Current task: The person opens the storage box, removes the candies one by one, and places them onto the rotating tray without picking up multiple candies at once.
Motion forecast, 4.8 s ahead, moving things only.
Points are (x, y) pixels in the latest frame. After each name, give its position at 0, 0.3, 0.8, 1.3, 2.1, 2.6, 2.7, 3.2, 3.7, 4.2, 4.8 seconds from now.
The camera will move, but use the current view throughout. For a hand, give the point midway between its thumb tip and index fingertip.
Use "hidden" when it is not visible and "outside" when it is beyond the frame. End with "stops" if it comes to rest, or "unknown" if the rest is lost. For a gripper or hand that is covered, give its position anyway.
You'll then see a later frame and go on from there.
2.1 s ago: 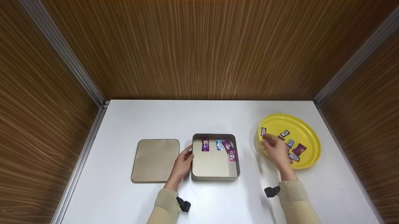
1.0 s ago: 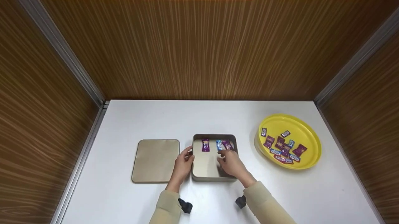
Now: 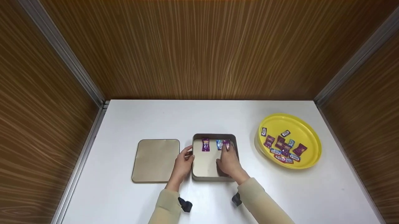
purple wrapped candy: (226, 144) (224, 146) (218, 151) (216, 154) (216, 162) (222, 159) (224, 156) (249, 146) (274, 142) (293, 145) (294, 143)
right hand: (224, 150) (224, 152) (221, 158) (221, 158) (219, 158) (223, 157) (226, 155) (251, 145) (277, 141) (294, 144) (295, 139)

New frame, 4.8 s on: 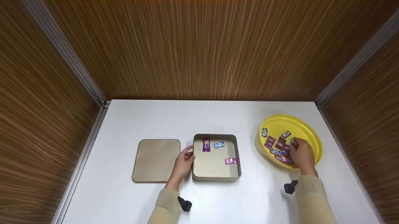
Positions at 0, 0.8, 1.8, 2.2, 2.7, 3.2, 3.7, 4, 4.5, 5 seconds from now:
pink wrapped candy: (231, 161) (231, 161) hidden hidden hidden hidden hidden hidden (229, 162) (244, 153)
right hand: (295, 140) (264, 139) (228, 157) (227, 158) (229, 157) (230, 160) (229, 160) (228, 160) (233, 157) (250, 149)

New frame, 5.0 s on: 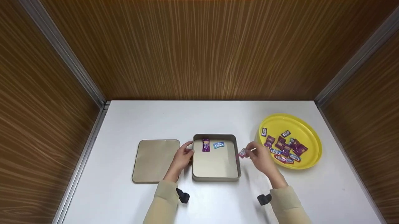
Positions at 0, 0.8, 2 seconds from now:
pink wrapped candy: (243, 153) (273, 144) hidden
right hand: (249, 149) (281, 140) (262, 139)

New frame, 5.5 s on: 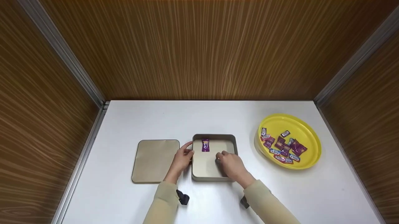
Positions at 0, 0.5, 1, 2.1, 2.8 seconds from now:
light blue wrapped candy: hidden (217, 162) (220, 163) (256, 142) (277, 141)
right hand: (223, 157) (224, 160) (224, 161) (262, 144) (284, 142)

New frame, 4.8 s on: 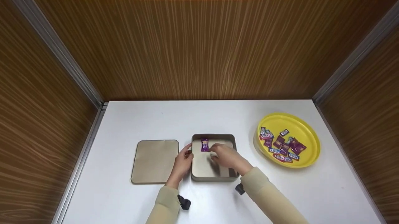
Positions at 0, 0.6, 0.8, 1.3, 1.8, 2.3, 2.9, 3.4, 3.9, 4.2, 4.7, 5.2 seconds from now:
purple wrapped candy: (204, 145) (205, 145) (205, 145) (207, 147) (211, 152) (213, 158) (214, 165) (215, 164) (218, 163) (223, 156) (242, 147) (265, 135)
right hand: (214, 153) (210, 153) (210, 154) (212, 157) (212, 158) (215, 158) (220, 161) (221, 160) (221, 159) (227, 155) (245, 146) (270, 136)

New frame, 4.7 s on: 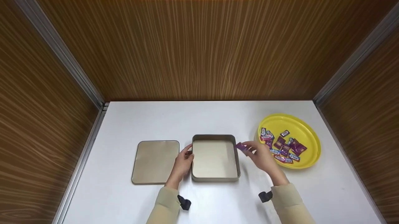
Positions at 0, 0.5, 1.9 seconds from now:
purple wrapped candy: (243, 147) (265, 136) (269, 132)
right hand: (246, 147) (271, 137) (274, 139)

